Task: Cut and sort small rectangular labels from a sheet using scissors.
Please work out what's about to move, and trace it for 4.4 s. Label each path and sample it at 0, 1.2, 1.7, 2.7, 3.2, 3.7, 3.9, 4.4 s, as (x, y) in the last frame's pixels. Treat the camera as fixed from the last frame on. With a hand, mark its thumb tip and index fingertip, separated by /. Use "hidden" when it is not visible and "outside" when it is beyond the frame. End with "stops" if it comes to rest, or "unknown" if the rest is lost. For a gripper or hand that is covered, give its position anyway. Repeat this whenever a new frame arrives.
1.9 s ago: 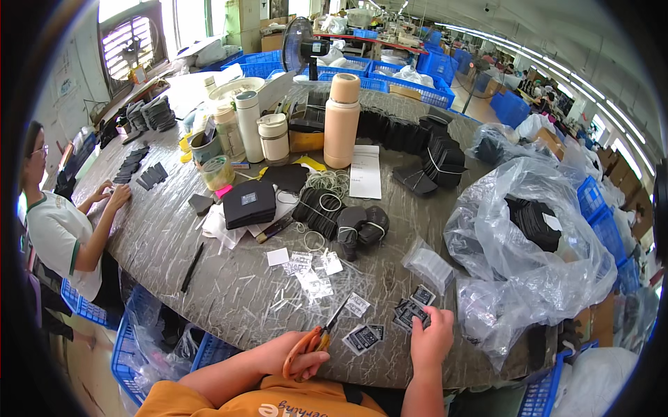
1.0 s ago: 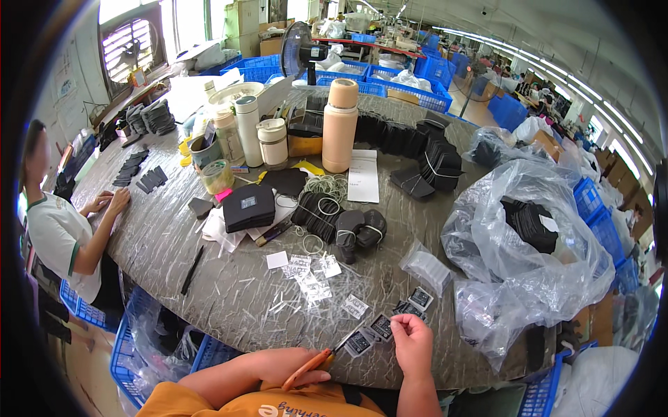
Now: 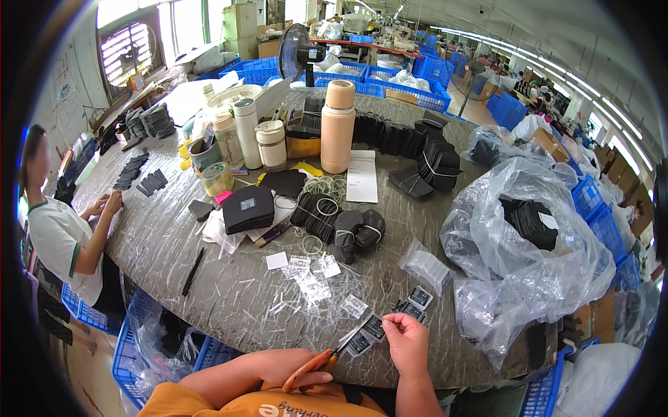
orange-handled scissors: (327, 358) (327, 355) (323, 343) (326, 358) stops
small black printed label: (375, 327) (374, 327) (411, 313) (377, 326) stops
left hand: (334, 379)/(318, 382) (334, 374)/(315, 386) (333, 363)/(318, 375) (334, 377)/(313, 382) stops
right hand: (386, 320)/(385, 318) (386, 320)/(385, 318) (421, 314)/(423, 312) (391, 320)/(392, 320) (385, 321)/(386, 320) stops

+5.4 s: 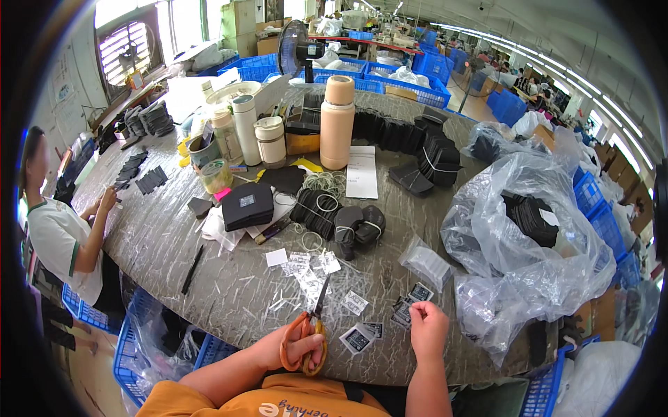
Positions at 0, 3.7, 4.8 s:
orange-handled scissors: (311, 325) (322, 335) (325, 345)
small black printed label: (405, 313) (423, 312) (376, 326)
left hand: (324, 334)/(318, 357) (333, 354)/(319, 370) (333, 363)/(324, 369)
right hand: (414, 309)/(416, 309) (422, 308)/(425, 306) (385, 326)/(388, 323)

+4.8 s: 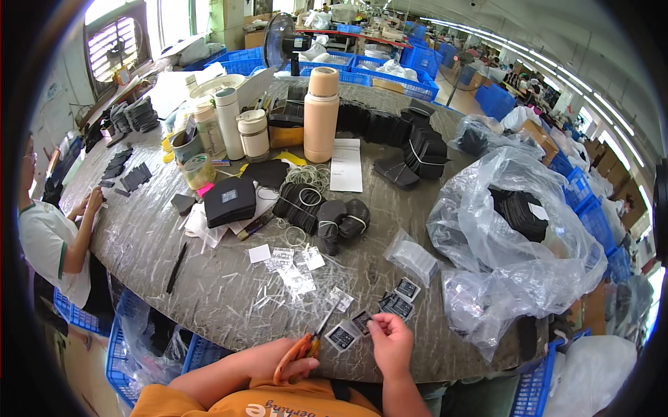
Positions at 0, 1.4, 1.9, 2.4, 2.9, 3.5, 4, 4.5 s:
orange-handled scissors: (310, 343) (317, 349) (311, 331) (308, 330) (309, 330) (309, 335) (314, 290) (319, 280)
small black printed label: (362, 322) (364, 314) (383, 300) (381, 301) (381, 302) (378, 307) (347, 311) (351, 311)
left hand: (319, 361)/(310, 367) (327, 371)/(312, 378) (320, 355)/(317, 359) (320, 350)/(318, 355) (321, 348)/(314, 363) (321, 354)/(310, 364) (333, 315)/(329, 304) (340, 307)/(333, 289)
right hand: (371, 322)/(374, 319) (373, 312)/(373, 305) (384, 307)/(391, 306) (383, 308)/(386, 310) (382, 309)/(388, 311) (381, 311)/(386, 311) (351, 318)/(356, 321) (351, 318)/(355, 316)

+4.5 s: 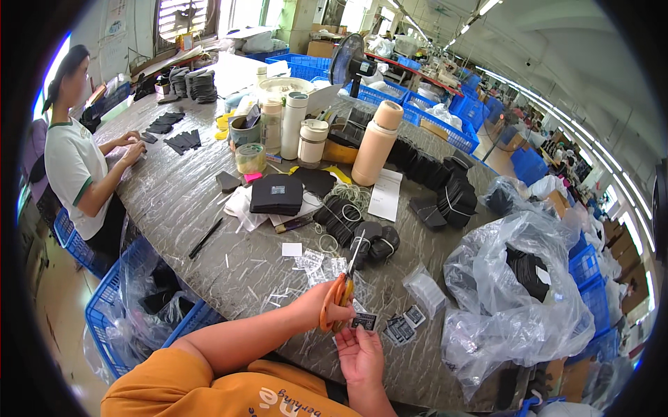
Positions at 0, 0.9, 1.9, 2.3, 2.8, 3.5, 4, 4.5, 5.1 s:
orange-handled scissors: (343, 287) (342, 286) (341, 287) (324, 332) (341, 309) (337, 347) stops
small black printed label: (363, 321) (365, 320) (366, 317) (393, 324) (355, 339) (395, 318) (390, 319) stops
left hand: (356, 314)/(352, 298) (357, 310)/(354, 299) (357, 310)/(353, 300) (334, 350)/(329, 342) (347, 339)/(345, 324) (343, 367)/(327, 362) (344, 367)/(325, 368) (343, 368)/(326, 365) (344, 368)/(325, 371)
right hand: (361, 328)/(364, 327) (361, 327)/(366, 329) (362, 324)/(364, 326) (394, 330)/(395, 329) (356, 345)/(361, 335) (396, 324)/(400, 322) (390, 325)/(394, 324) stops

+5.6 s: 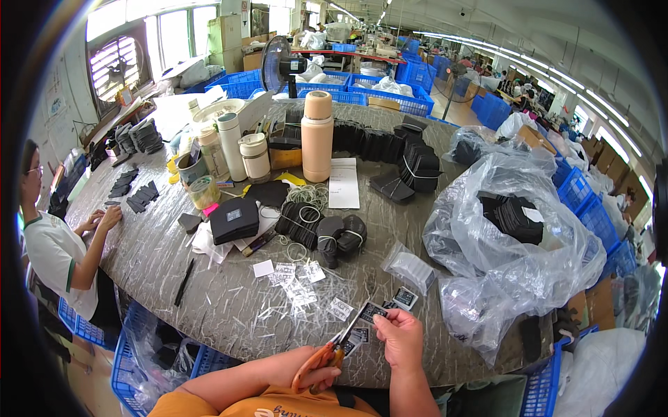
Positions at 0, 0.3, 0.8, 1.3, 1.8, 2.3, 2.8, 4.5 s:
orange-handled scissors: (332, 349) (331, 347) (321, 337) (313, 331) (302, 327) (313, 355) (306, 341) (312, 349)
small black printed label: (374, 313) (375, 313) (408, 314) (405, 317) (397, 314) stops
small black printed label: (345, 344) (345, 344) (345, 344) (345, 344) (345, 343) (355, 326) (357, 295) (349, 312)
left hand: (341, 372)/(330, 380) (344, 369)/(332, 381) (335, 351)/(326, 366) (327, 349)/(324, 357) (317, 345)/(313, 348) (323, 373)/(308, 375) (318, 360)/(305, 366) (320, 369)/(312, 376)
right hand: (378, 317)/(382, 315) (379, 317)/(382, 316) (413, 317)/(421, 313) (402, 320)/(414, 315) (351, 344)/(360, 337) (363, 322)/(364, 317) (363, 292)/(369, 285) (357, 305)/(357, 303)

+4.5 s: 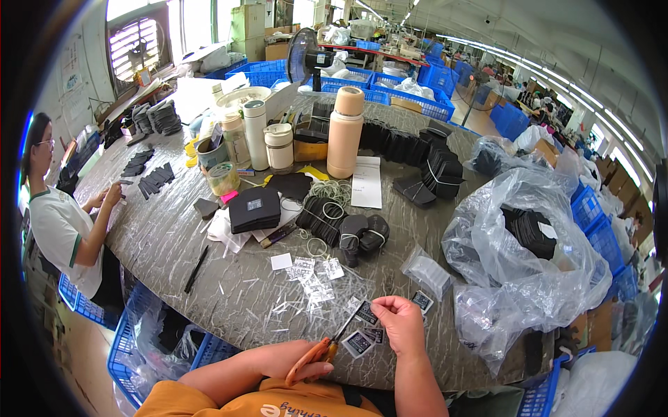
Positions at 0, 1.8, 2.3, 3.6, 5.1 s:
small black printed label: (366, 312) (367, 312) (382, 315) (362, 341) (377, 326)
right hand: (374, 305)/(374, 303) (374, 306)/(375, 303) (388, 309)/(390, 306) (371, 345)/(377, 341) (388, 325)/(388, 318)

